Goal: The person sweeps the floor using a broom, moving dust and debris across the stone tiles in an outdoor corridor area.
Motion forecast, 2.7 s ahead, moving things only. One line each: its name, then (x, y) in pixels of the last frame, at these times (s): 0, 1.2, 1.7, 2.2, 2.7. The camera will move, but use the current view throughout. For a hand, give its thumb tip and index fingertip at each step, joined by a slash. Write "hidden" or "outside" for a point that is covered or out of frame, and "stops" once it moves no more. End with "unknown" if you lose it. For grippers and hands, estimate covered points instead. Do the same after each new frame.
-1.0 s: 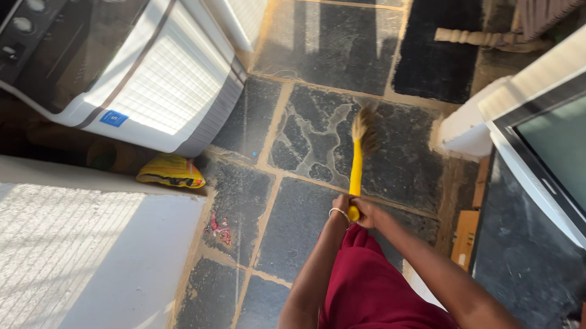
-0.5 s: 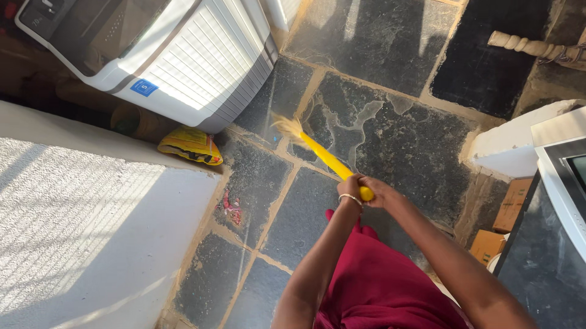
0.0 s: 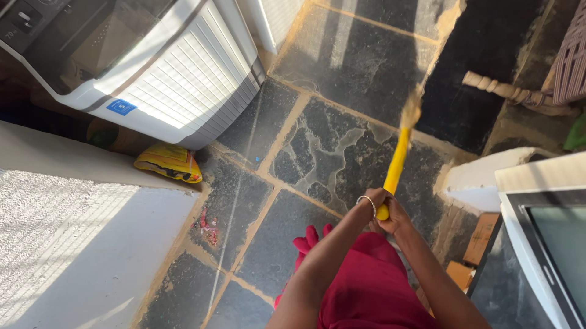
grass broom with yellow handle: (400, 154) (300, 160) (371, 105) (368, 98) (272, 145)
left hand: (390, 192)/(389, 196) (340, 157)/(342, 161) (404, 142)/(401, 147) (380, 118)/(380, 123) (298, 154)/(300, 155)
right hand: (381, 188)/(373, 189) (339, 165)/(337, 173) (396, 144)/(387, 146) (372, 121)/(366, 125) (295, 160)/(294, 167)

